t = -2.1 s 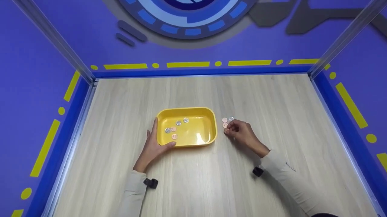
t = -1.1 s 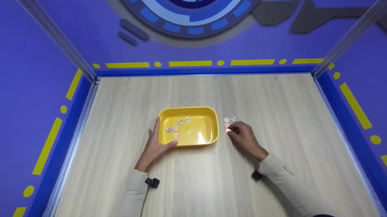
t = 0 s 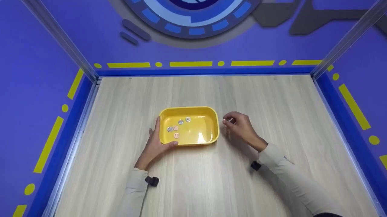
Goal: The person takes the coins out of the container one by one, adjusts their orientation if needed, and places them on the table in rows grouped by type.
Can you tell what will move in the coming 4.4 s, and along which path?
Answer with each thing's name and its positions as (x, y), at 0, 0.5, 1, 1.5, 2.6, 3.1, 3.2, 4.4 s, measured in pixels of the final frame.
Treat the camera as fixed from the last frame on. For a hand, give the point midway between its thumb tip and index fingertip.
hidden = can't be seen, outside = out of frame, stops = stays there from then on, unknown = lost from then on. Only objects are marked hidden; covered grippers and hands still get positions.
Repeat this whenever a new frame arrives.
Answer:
copper coin: (175, 128) (175, 128) (175, 128) (175, 128) (175, 128) hidden hidden (200, 127)
right hand: (225, 123) (205, 121) (190, 125) (182, 127) (177, 129) (181, 130) (182, 130) (205, 129)

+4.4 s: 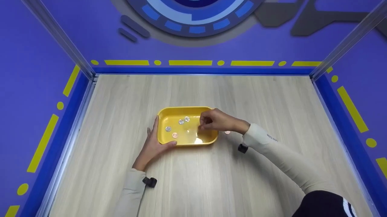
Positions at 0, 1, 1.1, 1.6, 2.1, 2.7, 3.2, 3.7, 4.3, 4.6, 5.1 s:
copper coin: (200, 127) (221, 132) (223, 134) (226, 138) stops
right hand: (204, 130) (226, 135) (227, 137) (229, 140) (230, 140) (230, 133) (219, 124) (206, 123) (194, 127) (188, 131) (181, 134)

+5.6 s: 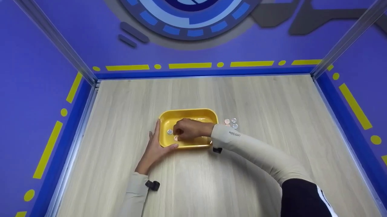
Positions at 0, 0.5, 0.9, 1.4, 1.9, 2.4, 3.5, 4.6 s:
copper coin: (177, 138) (176, 138) hidden hidden hidden (203, 129) (222, 140) (230, 144)
right hand: (179, 139) (179, 139) (182, 138) (193, 136) (201, 135) (207, 131) (225, 142) (232, 146)

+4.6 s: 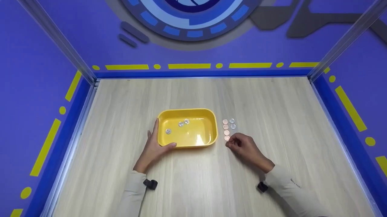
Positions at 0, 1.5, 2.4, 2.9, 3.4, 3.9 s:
right hand: (230, 146) (220, 122) (198, 124) (192, 127) (191, 129) (189, 131)

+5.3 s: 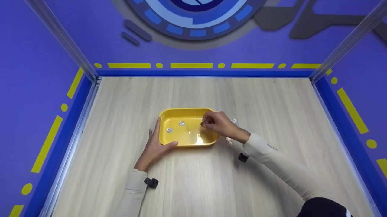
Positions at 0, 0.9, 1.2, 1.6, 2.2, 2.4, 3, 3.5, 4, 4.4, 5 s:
silver coin: (202, 124) (224, 126) (230, 130) (233, 131) (235, 131) (234, 132) hidden hidden hidden hidden hidden
right hand: (205, 127) (226, 129) (232, 131) (235, 133) (236, 134) (236, 134) (226, 125) (208, 120) (196, 123) (191, 124) (185, 126)

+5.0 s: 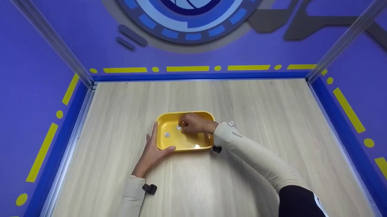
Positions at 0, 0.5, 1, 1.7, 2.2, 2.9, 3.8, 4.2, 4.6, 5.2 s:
silver coin: (179, 128) (180, 128) hidden hidden (195, 135) (207, 138) (230, 141) stops
right hand: (183, 130) (182, 131) (185, 136) (193, 137) (198, 138) (209, 140) (233, 143) (235, 144) stops

